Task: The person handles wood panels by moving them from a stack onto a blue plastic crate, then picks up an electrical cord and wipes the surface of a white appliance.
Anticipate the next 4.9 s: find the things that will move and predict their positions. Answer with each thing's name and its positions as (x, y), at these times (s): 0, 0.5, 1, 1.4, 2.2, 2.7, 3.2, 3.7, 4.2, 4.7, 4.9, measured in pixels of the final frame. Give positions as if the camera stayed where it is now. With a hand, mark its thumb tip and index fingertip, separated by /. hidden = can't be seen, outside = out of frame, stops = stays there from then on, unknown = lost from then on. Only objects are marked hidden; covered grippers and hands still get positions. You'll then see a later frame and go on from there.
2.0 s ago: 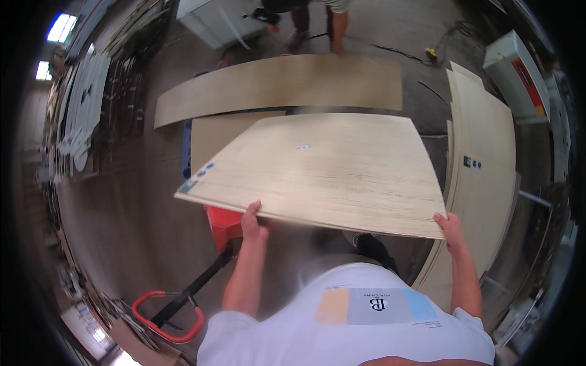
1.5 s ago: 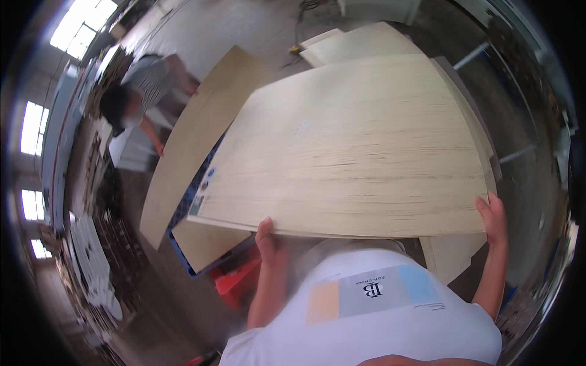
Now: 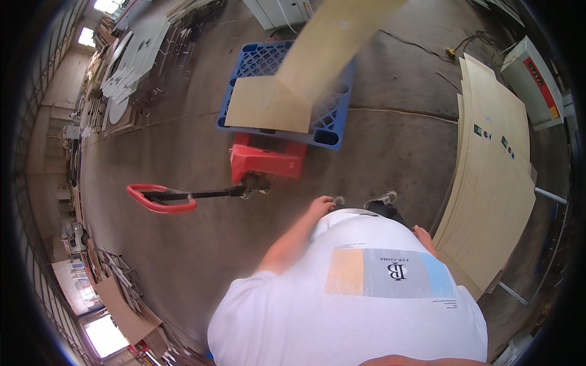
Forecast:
left hand: (332, 202)/(333, 198) (312, 194)/(316, 191) (338, 198)/(341, 196) (356, 265)/(357, 265) (348, 250)/(350, 248) (352, 243)/(354, 240) (356, 210)/(357, 207) (373, 166)/(374, 165) (387, 100)/(388, 102) (421, 49)/(420, 51) (432, 35)/(431, 38)
right hand: (416, 226)/(413, 228) (388, 256)/(386, 256) (350, 299)/(348, 297) (354, 301)/(352, 299) (324, 314)/(324, 312) (353, 314)/(351, 311) (387, 279)/(383, 278) (422, 226)/(416, 229) (466, 147)/(461, 154) (478, 94)/(476, 100) (476, 81)/(473, 86)

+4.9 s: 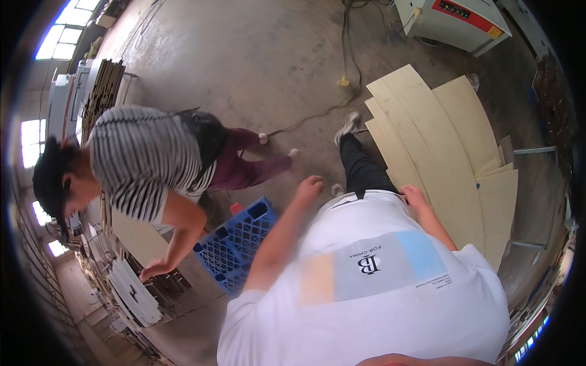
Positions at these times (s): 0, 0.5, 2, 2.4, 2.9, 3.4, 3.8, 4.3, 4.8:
power cord with white plug: hidden (354, 68) (330, 85) (332, 52) outside outside outside outside (458, 7)
yellow extension socket: (343, 82) (343, 82) (338, 77) (331, 46) (331, 46) hidden hidden hidden hidden
left hand: (321, 185)/(321, 180) (319, 108)/(320, 110) (324, 87)/(323, 90) (322, 55)/(327, 58) outside outside outside unknown
right hand: (402, 188)/(400, 192) (371, 114)/(370, 118) (338, 87)/(346, 88) (339, 73)/(343, 75) outside unknown

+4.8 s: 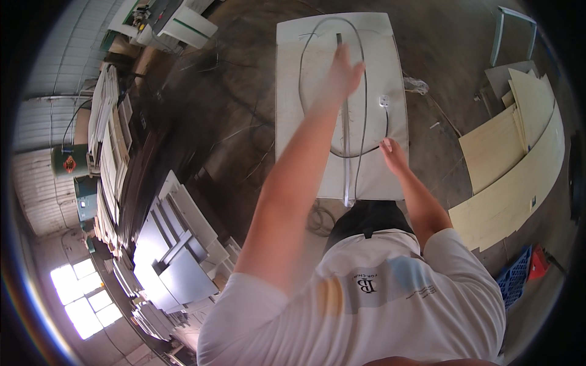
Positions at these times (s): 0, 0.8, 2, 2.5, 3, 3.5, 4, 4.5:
power cord with white plug: (334, 96) outside stops
white strapping machine: (343, 108) (337, 98) (295, 85) (298, 86) (281, 52) (260, 21) (257, 5) outside
left hand: (361, 68)/(346, 49) (311, 192)/(310, 188) (309, 173)/(297, 145) (304, 176)/(300, 148) (274, 117)/(269, 91) (253, 64)/(248, 45) (249, 29)/(244, 17) outside
right hand: (380, 146)/(388, 139) (391, 151)/(413, 123) (369, 84)/(383, 79) (376, 90)/(392, 84) (341, 43)/(356, 37) (303, 0)/outside outside outside

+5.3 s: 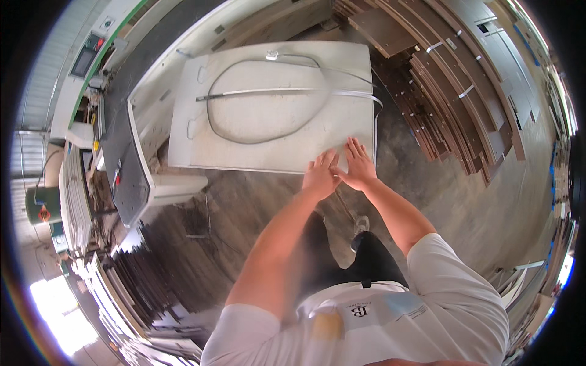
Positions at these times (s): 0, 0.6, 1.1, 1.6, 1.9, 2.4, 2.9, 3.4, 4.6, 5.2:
white strapping machine: (275, 106) (254, 102) (263, 107) (249, 108) (220, 105) (201, 102) (224, 95) (218, 131) hidden hidden
left hand: (337, 174)/(332, 152) (177, 129)/(167, 133) (177, 154)/(171, 160) (190, 195)/(182, 196) (186, 182)/(179, 186) (177, 161)/(168, 165) (329, 241)/(328, 242) (394, 245)/(393, 240) unknown
right hand: (335, 168)/(349, 143) (339, 175)/(346, 147) (352, 172)/(357, 146) (359, 125)/(352, 103) (337, 93)/(333, 75) (314, 70)/(318, 54) (310, 69)/(311, 51) (283, 184)/(283, 182) (394, 329)/(389, 327) (482, 314)/(479, 314)

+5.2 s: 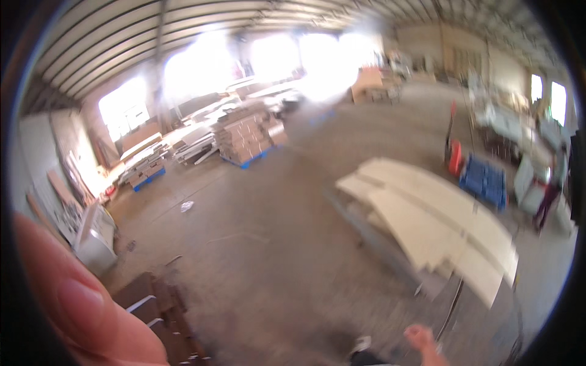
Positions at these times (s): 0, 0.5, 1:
left hand: (303, 328)/(309, 295) (300, 156)/(296, 139) (269, 157)/(270, 147)
right hand: (405, 331)/(407, 329) (396, 269)/(404, 278) (388, 271)/(394, 284)

